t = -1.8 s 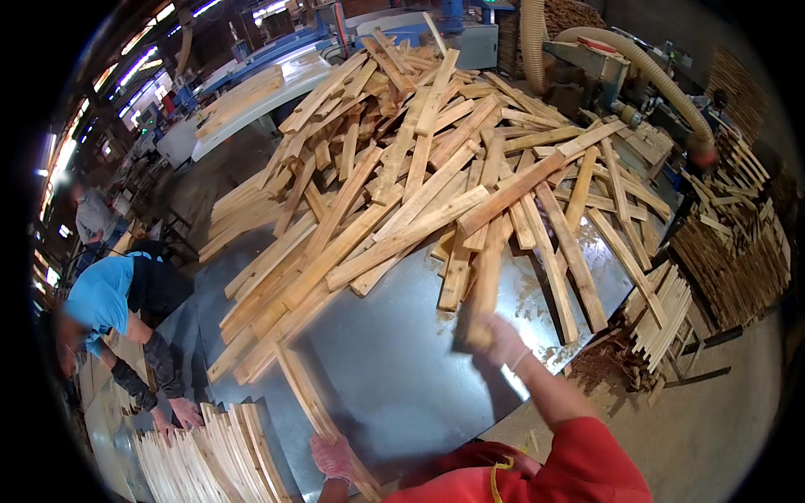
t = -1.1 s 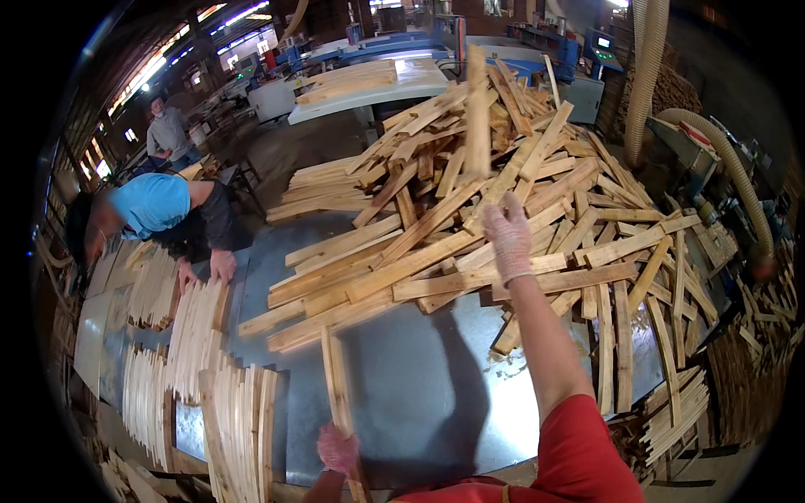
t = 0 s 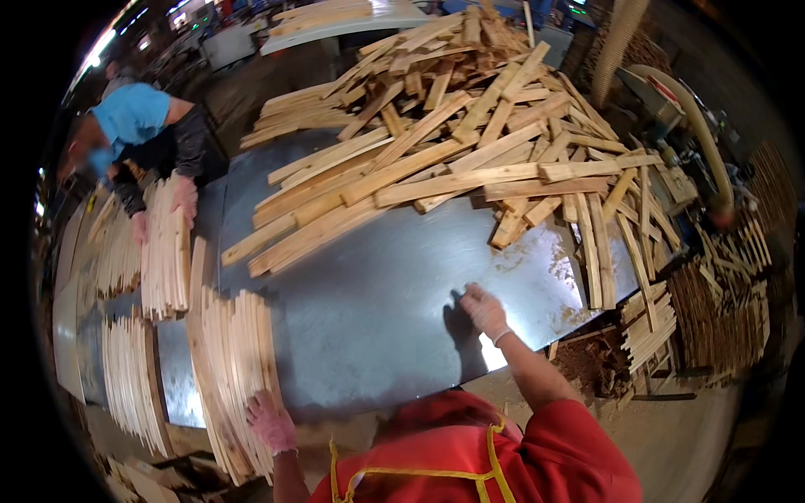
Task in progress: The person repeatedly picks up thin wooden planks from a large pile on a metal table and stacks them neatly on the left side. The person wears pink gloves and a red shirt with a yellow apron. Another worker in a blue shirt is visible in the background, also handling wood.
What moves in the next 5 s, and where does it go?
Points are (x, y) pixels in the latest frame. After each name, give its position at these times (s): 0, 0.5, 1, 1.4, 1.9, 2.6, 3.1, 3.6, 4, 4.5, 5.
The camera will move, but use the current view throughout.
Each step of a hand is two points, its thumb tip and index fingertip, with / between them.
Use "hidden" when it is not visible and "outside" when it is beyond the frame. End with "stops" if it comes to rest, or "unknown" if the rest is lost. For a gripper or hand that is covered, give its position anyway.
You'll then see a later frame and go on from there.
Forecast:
brownish wooden plank: (547, 189) (547, 189) (513, 228) (353, 314) (288, 354) (262, 379) (262, 379) hidden hidden hidden hidden
pale wooden plank: (601, 166) (533, 170) (471, 174) (369, 305) (346, 342) (300, 295) (279, 387) stops
pale wooden plank: (455, 184) (455, 184) (455, 184) (455, 184) (455, 184) (455, 184) (393, 198) (317, 276) (218, 369) (216, 388) (216, 388)
thin wooden plank: hidden hidden hidden (463, 306) (463, 306) (463, 306) (463, 306) (463, 306) (463, 306) (347, 388) (294, 361)
thin wooden plank: hidden hidden hidden hidden hidden hidden hidden hidden (481, 370) (476, 369) (479, 342)
left hand: (280, 414)/(256, 392) (319, 403)/(292, 377) (369, 413)/(347, 391) (368, 335)/(365, 318) (315, 401)/(314, 385) (318, 360)/(308, 345) (356, 371)/(347, 356) (320, 351)/(313, 341) (243, 438)/(232, 431) (352, 441)/(340, 418) (318, 389)/(305, 367)
right hand: (465, 300)/(468, 286) (527, 187)/(521, 152) (502, 199)/(503, 175) (376, 318)/(374, 301) (342, 364)/(343, 349) (342, 400)/(332, 397) (381, 206)/(360, 184) (354, 336)/(321, 318) (442, 381)/(432, 367) (457, 357)/(453, 341) (487, 341)/(477, 324)

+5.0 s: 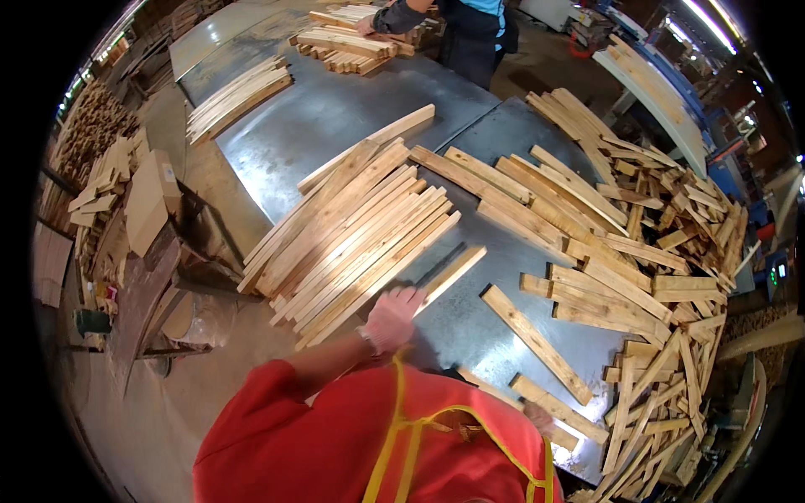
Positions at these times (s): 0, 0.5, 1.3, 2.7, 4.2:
thin wooden plank: (434, 287) (395, 274) (404, 268) stops
thin wooden plank: (518, 409) (480, 303) (385, 257) (375, 265) hidden
left hand: (411, 318)/(425, 294) (322, 322)/(315, 311) (323, 332)/(318, 308) (309, 338)/(312, 341) (432, 336)/(438, 327)
right hand: (522, 414)/(532, 398) (488, 292)/(483, 296) (359, 273)/(356, 272) (407, 304)/(417, 291) (482, 347)/(482, 326)

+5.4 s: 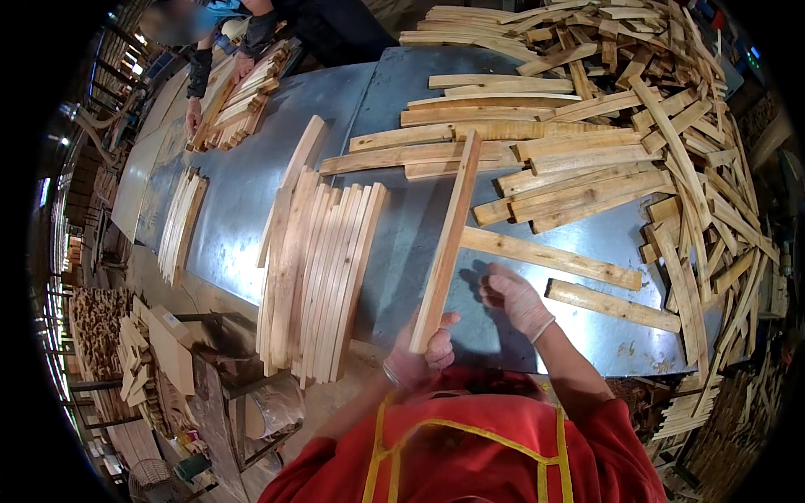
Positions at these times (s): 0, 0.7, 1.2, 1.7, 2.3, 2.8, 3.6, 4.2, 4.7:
knotty wooden plank: (551, 258) (551, 258) (505, 299) (463, 292) (362, 283) hidden hidden hidden hidden
reddish wooden plank: (449, 239) (308, 250) (294, 280) stops
thin wooden plank: (670, 145) (670, 145) (670, 145) (670, 145) (670, 145) (670, 145) (538, 250) (375, 293) (363, 288)
thin wooden plank: hidden (695, 240) (695, 240) (581, 210) (467, 297) (367, 280) (368, 292) hidden hidden
thin wooden plank: hidden hidden hidden (695, 240) (695, 240) (695, 240) (677, 225) (416, 289) (396, 290)
left hand: (424, 310)/(454, 321) (303, 336)/(299, 332) (429, 341)/(424, 300) (440, 350)/(444, 337) (403, 328)/(391, 301) (356, 327)/(341, 299) (486, 322)/(482, 310) (388, 339)/(376, 313) (409, 338)/(393, 305)
right hand: (492, 277)/(486, 268) (457, 297)/(463, 269) (515, 288)/(515, 265) (574, 273)/(569, 246) (446, 318)/(447, 318) (608, 217)/(630, 201) (635, 270)/(656, 257) (401, 358)/(410, 340) (603, 193)/(618, 215)

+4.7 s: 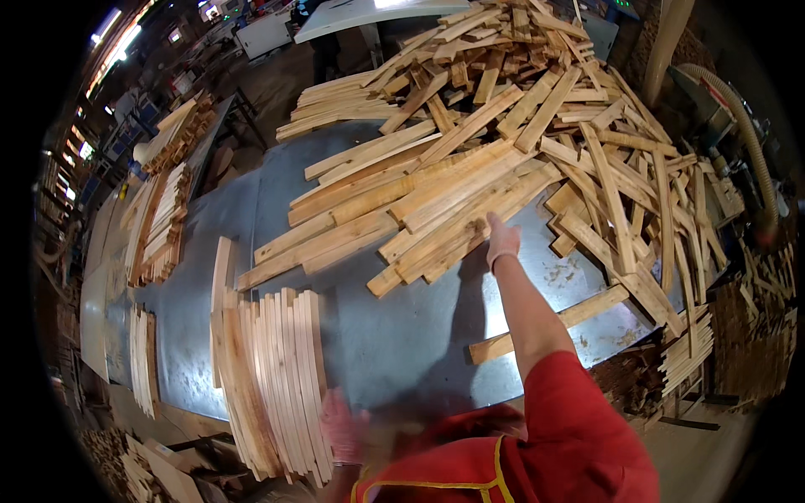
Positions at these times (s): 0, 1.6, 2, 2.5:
thin wooden plank: (557, 321) (557, 321) (550, 330) (403, 341)
thin wooden plank: (459, 235) (328, 386) stops
thin wooden plank: (493, 225) (430, 257) (420, 315) (356, 362)
left hand: (364, 414)/(337, 390) (387, 418)/(361, 392) (401, 397)/(395, 382) (377, 440)/(366, 421)
right hand: (490, 214)/(518, 225) (386, 315)/(375, 303) (549, 346)/(541, 318) (398, 337)/(410, 331)

